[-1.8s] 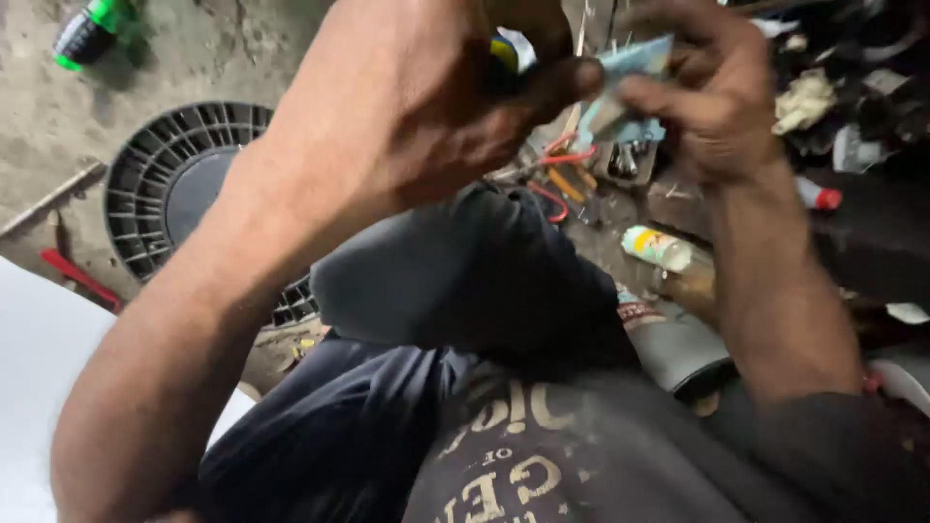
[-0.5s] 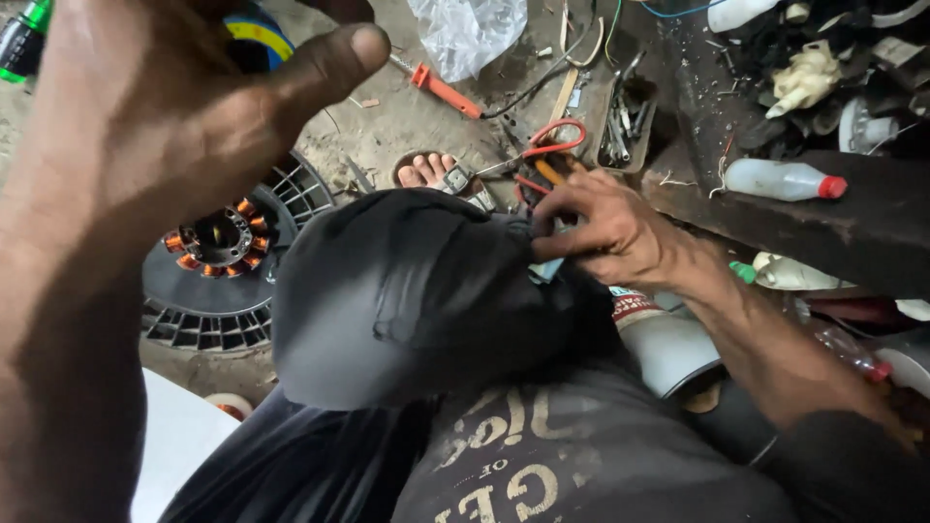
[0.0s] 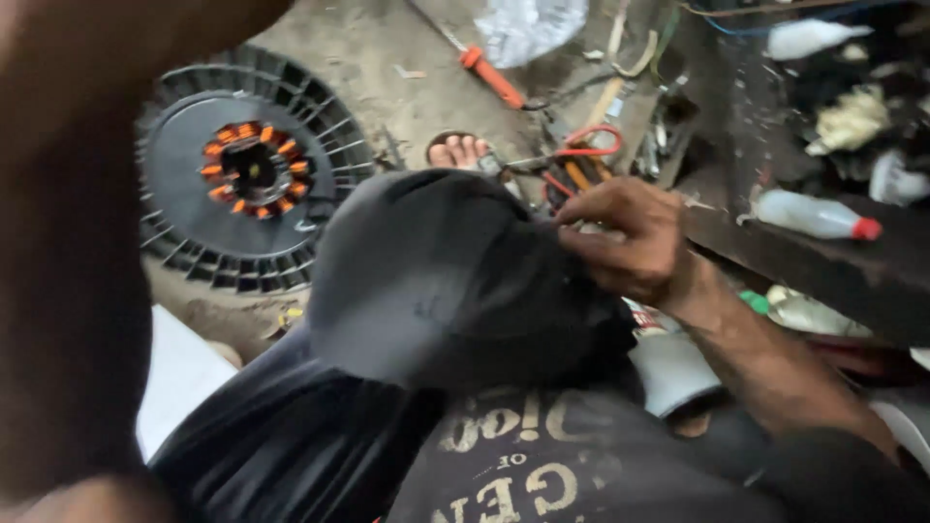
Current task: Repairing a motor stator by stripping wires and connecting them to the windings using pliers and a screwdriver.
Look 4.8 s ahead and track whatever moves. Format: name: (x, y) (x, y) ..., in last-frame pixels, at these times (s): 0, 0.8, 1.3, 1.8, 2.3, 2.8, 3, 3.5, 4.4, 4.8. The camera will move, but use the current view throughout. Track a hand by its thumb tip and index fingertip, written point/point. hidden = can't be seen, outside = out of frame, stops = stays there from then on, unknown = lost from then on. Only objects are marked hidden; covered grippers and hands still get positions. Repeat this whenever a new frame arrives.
copper-wound motor stator: (254, 169) (254, 169) (254, 169) (254, 169) (254, 169) (260, 187) (274, 221) (301, 227) (410, 252) (408, 246)
yellow and blue solder spool: hidden hidden hidden hidden (214, 190) (182, 210) stops
right hand: (584, 261)/(555, 245) (606, 224)/(577, 203) (574, 177)/(570, 177) (520, 219)/(543, 229) (288, 213)/(191, 86) (283, 232)/(189, 126) (330, 268)/(223, 186) (320, 253)/(235, 199) (402, 245)/(400, 237) (391, 240)/(417, 227)

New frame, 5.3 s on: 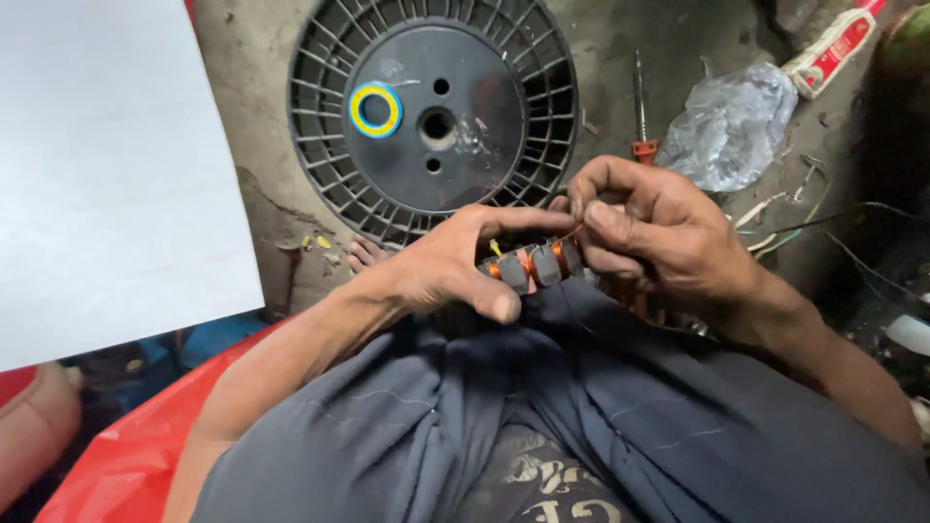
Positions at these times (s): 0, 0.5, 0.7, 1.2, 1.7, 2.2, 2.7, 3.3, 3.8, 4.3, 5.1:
copper-wound motor stator: (532, 266) (510, 236) (507, 223) (503, 226) (504, 218) (434, 235) (406, 224) (479, 213) (494, 225) (493, 205) (479, 180)
red-handled scissors: hidden hidden hidden hidden (645, 294) (645, 294) (649, 293) (653, 290) (669, 248) (586, 234) (576, 243)
left hand: (514, 309)/(577, 227) (476, 249)/(547, 186) (495, 284)/(535, 168) (463, 273)/(525, 163) (415, 176)/(537, 193) (414, 160)/(532, 218) (382, 159)/(497, 189) (376, 181)/(518, 184) (503, 315)/(489, 159) (523, 288)/(472, 135) (530, 238)/(438, 119)
right hand: (590, 214)/(580, 216) (563, 259)/(561, 247) (551, 264)/(556, 242) (538, 305)/(536, 265) (640, 184)/(636, 179) (730, 252)/(731, 247) (635, 291)/(659, 273) (531, 228)/(567, 199) (648, 248)/(684, 241) (586, 262)/(605, 232) (565, 269)/(605, 269)

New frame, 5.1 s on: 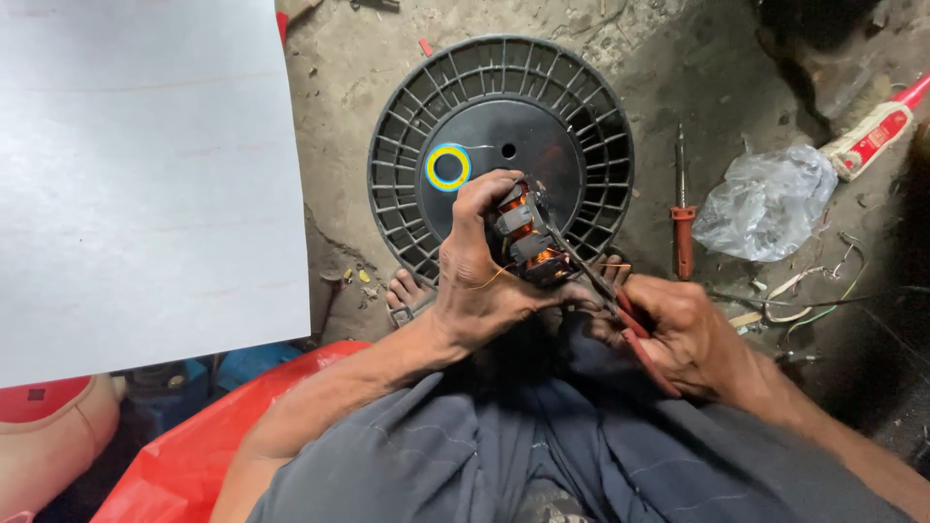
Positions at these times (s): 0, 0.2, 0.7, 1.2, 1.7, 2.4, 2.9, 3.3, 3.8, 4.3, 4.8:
copper-wound motor stator: (529, 232) (531, 229) (531, 231) (531, 232) (541, 259) (538, 264) (541, 265) (540, 262) stops
left hand: (584, 295)/(507, 179) (587, 294)/(509, 177) (590, 299)/(511, 183) (582, 309)/(509, 182) (502, 299)/(553, 208) (506, 288)/(555, 222) (520, 289)/(556, 219) (513, 275)/(548, 227) (520, 287)/(540, 223) (522, 279)/(538, 222) (529, 273)/(543, 225)
right hand: (608, 325)/(647, 328) (593, 332)/(634, 335) (590, 335)/(617, 340) (620, 312)/(644, 314) (634, 295)/(642, 277) (617, 320)/(643, 316) (617, 322)/(639, 308) (626, 310)/(647, 296) (634, 315)/(660, 307) (610, 325)/(649, 323) (615, 318)/(647, 307)

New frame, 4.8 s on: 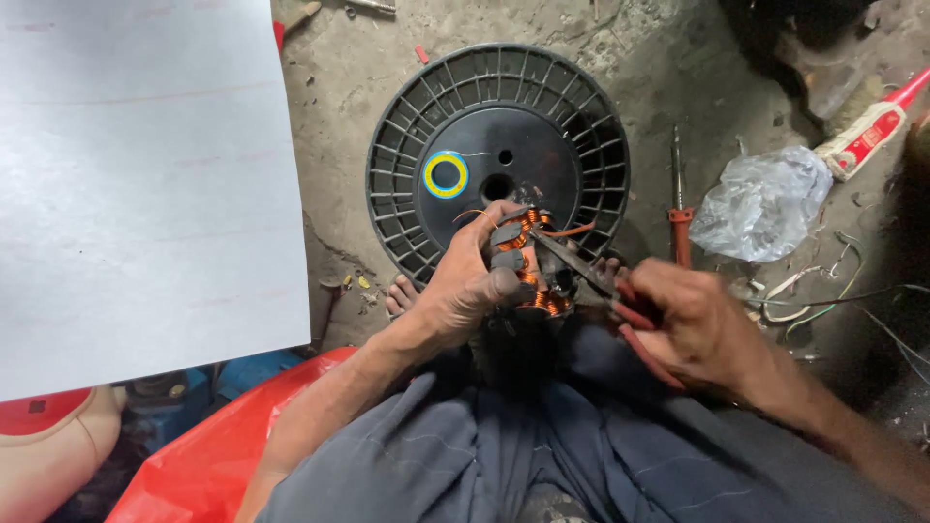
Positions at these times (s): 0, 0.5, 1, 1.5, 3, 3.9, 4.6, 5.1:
copper-wound motor stator: (532, 261) (532, 270) (542, 273) (549, 282) (534, 278) (522, 271) (517, 271) (481, 253)
red-handled scissors: (610, 295) (608, 226) (559, 226) stops
left hand: (524, 280)/(537, 232) (552, 359)/(548, 204) (559, 371)/(535, 213) (572, 367)/(554, 223) (561, 350)/(545, 218) (561, 340)/(535, 216) (538, 356)/(532, 211) (467, 280)/(494, 195)
right hand: (612, 322)/(642, 311) (636, 289)/(642, 235) (579, 318)/(574, 296) (581, 319)/(583, 279) (577, 323)/(585, 324) (581, 325)/(562, 310) (629, 251)/(623, 207) (614, 231)/(602, 221)

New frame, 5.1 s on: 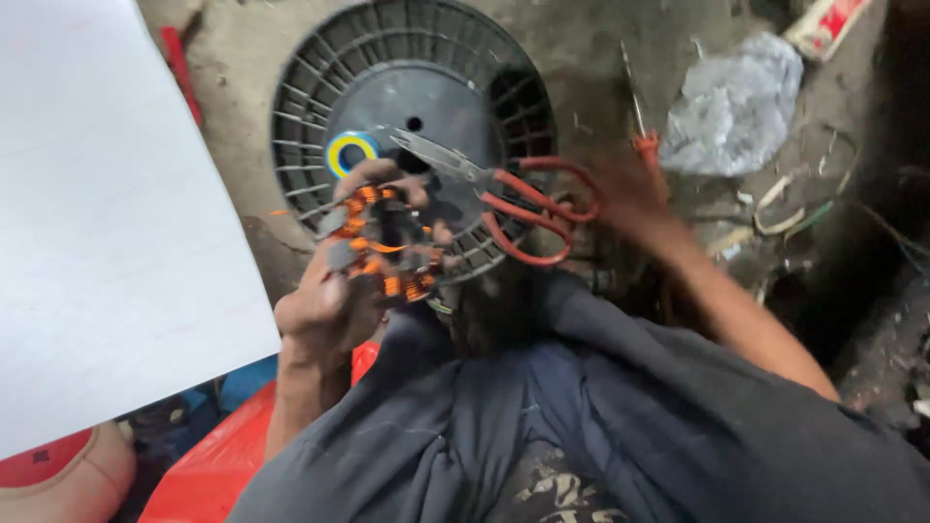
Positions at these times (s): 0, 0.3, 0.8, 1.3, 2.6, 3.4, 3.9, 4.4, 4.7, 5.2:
copper-wound motor stator: (384, 241) (385, 242) (364, 248) (376, 237) (393, 245) (395, 262) (426, 317) (396, 277) (408, 252) (419, 268)
small metal scraping blade: hidden hidden hidden (697, 172) hidden (481, 261) (501, 273) (499, 269) (497, 267) (483, 275)
left hand: (362, 276)/(394, 174) (401, 314)/(389, 175) (322, 280)/(367, 182) (362, 282)/(366, 191) (448, 280)/(381, 200) (455, 304)/(378, 219) (483, 352)/(410, 274) (456, 308)/(371, 232) (443, 317)/(406, 208) (456, 332)/(426, 224)
right hand: (573, 176)/(562, 167) (514, 204)/(532, 170) (563, 165)/(582, 127) (693, 173)/(688, 134) (505, 192)/(506, 174) (490, 272)/(474, 246) (516, 281)/(504, 270) (596, 189)/(589, 181) (500, 285)/(481, 239) (494, 288)/(485, 256)

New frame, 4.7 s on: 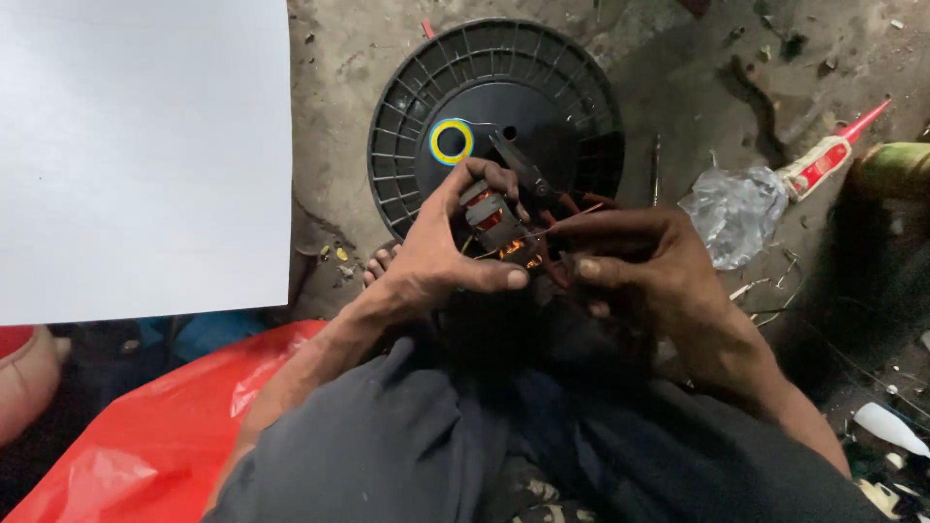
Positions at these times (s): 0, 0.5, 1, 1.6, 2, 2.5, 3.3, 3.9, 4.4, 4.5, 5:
copper-wound motor stator: (500, 228) (508, 243) (498, 234) (505, 243) (503, 238) (488, 228) (494, 240) (518, 229) (520, 237) (518, 231) (518, 229)
small metal scraping blade: (568, 263) (544, 270) (542, 267) (540, 264) (540, 262) (697, 240) (617, 251) (561, 259) (552, 256) (556, 251) (555, 260)
left hand: (521, 289)/(503, 193) (531, 304)/(521, 210) (524, 285)/(501, 202) (539, 300)/(513, 205) (548, 299)/(515, 208) (522, 285)/(491, 201) (530, 293)/(500, 209) (522, 253)/(504, 234) (519, 265)/(522, 254) (520, 266)/(520, 248) (530, 261)/(519, 244)
right hand: (569, 278)/(558, 237) (551, 283)/(549, 254) (648, 201)/(646, 173) (537, 275)/(545, 235) (537, 269)/(545, 237) (714, 233)/(724, 208) (582, 266)/(592, 241) (574, 274)/(554, 253) (561, 264)/(551, 257) (581, 251)/(568, 243) (567, 269)/(553, 252)

